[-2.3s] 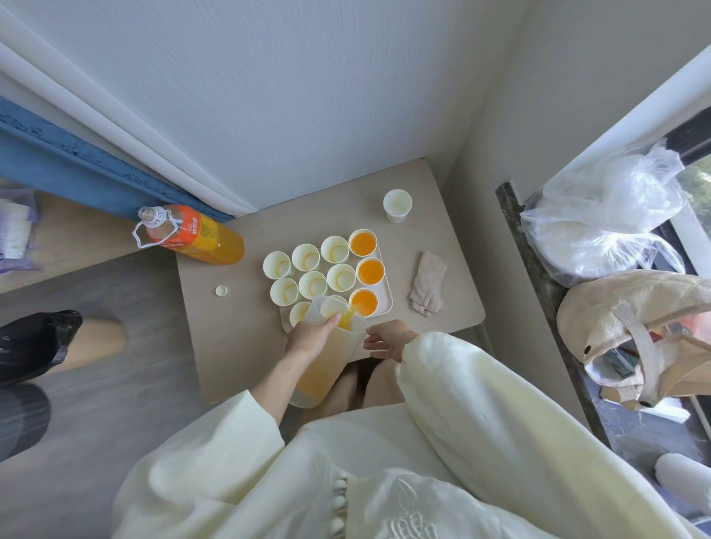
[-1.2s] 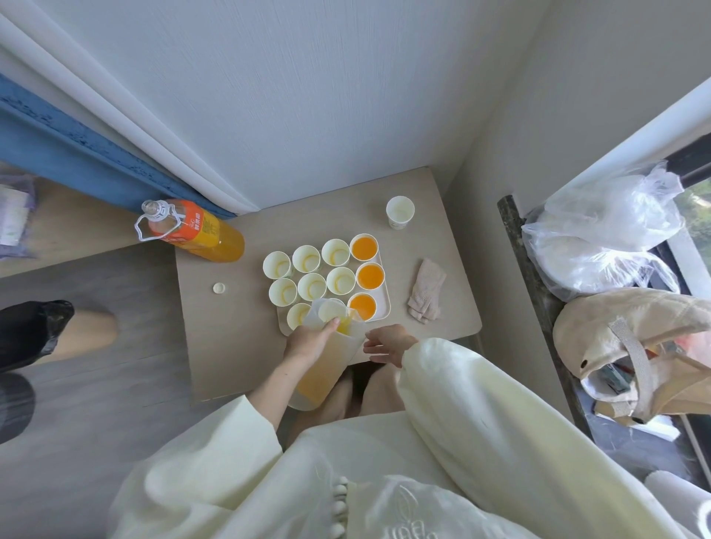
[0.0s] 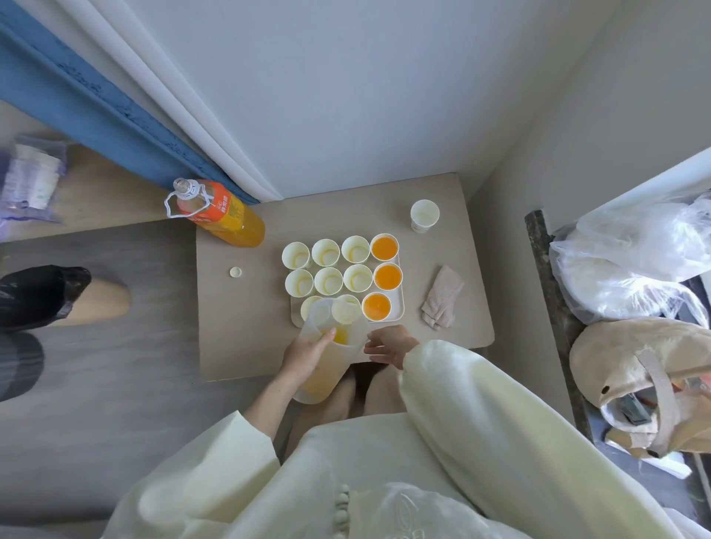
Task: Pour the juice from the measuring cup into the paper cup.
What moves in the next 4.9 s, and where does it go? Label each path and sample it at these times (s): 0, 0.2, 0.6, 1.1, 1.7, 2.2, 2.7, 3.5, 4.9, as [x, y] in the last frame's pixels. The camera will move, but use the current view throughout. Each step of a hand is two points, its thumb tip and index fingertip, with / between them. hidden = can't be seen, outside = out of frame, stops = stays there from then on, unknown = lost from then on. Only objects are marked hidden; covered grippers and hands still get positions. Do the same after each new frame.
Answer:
translucent plastic measuring cup: [325, 352] [315, 356] [307, 358] [303, 354] stops
left hand: [333, 328]/[326, 348] [323, 329]/[307, 357] [319, 326]/[306, 353] [320, 322]/[304, 345] [322, 321]/[305, 345] [321, 319]/[307, 344] [322, 317]/[309, 337] stops
right hand: [368, 339]/[369, 340] [358, 342]/[356, 341] [352, 339]/[350, 340] [353, 339]/[349, 337] [356, 338]/[352, 339] [353, 338]/[350, 339] [353, 338]/[352, 340] stops

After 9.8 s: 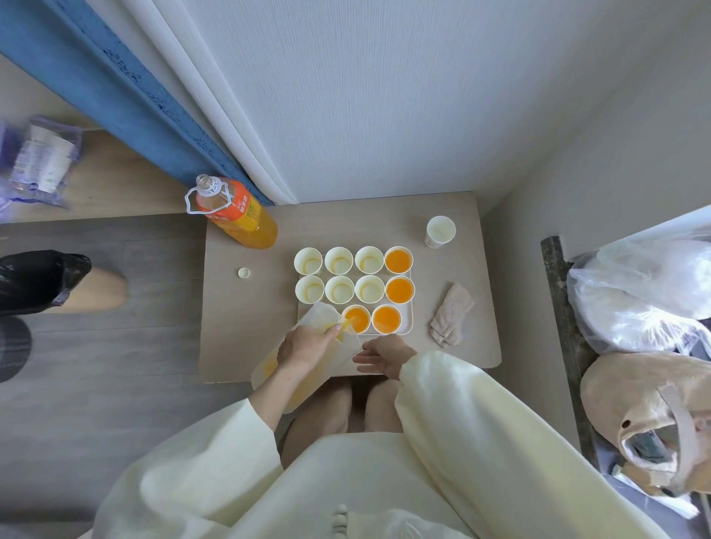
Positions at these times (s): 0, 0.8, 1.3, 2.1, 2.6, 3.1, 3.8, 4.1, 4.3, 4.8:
translucent plastic measuring cup: [308, 358] [308, 357] [308, 358] [308, 357] [308, 355] [309, 356] [311, 357] [314, 356] [319, 352] [337, 327]
left hand: [338, 323]/[317, 340] [338, 321]/[319, 338] [338, 322]/[318, 342] [338, 322]/[317, 339] [338, 320]/[317, 335] [340, 322]/[320, 341] [336, 327]/[321, 349] [331, 334]/[318, 361] [329, 328]/[314, 359] [356, 295]/[344, 312]
right hand: [364, 348]/[360, 344] [365, 348]/[361, 345] [364, 347]/[360, 343] [367, 347]/[361, 345] [366, 347]/[361, 344] [367, 348]/[362, 347] [365, 349]/[361, 346] [364, 347]/[361, 344] [367, 341]/[364, 340] [387, 317]/[382, 316]

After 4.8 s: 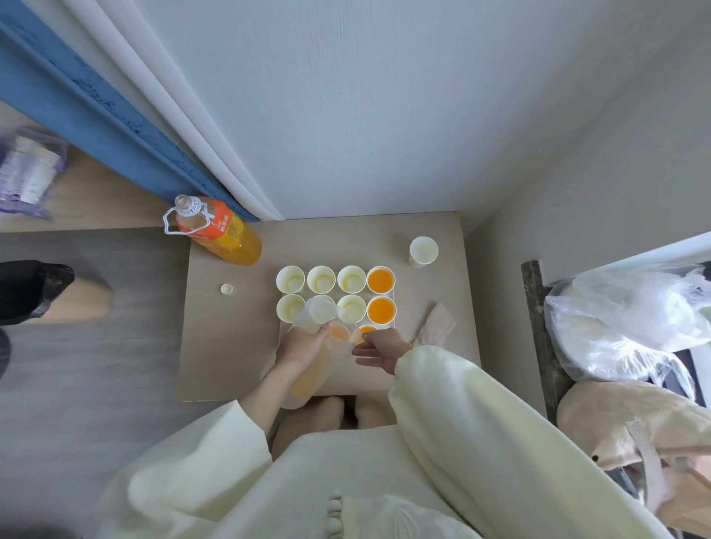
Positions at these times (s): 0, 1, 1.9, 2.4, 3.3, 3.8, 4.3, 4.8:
left hand: [332, 320]/[320, 337] [339, 309]/[324, 331] stops

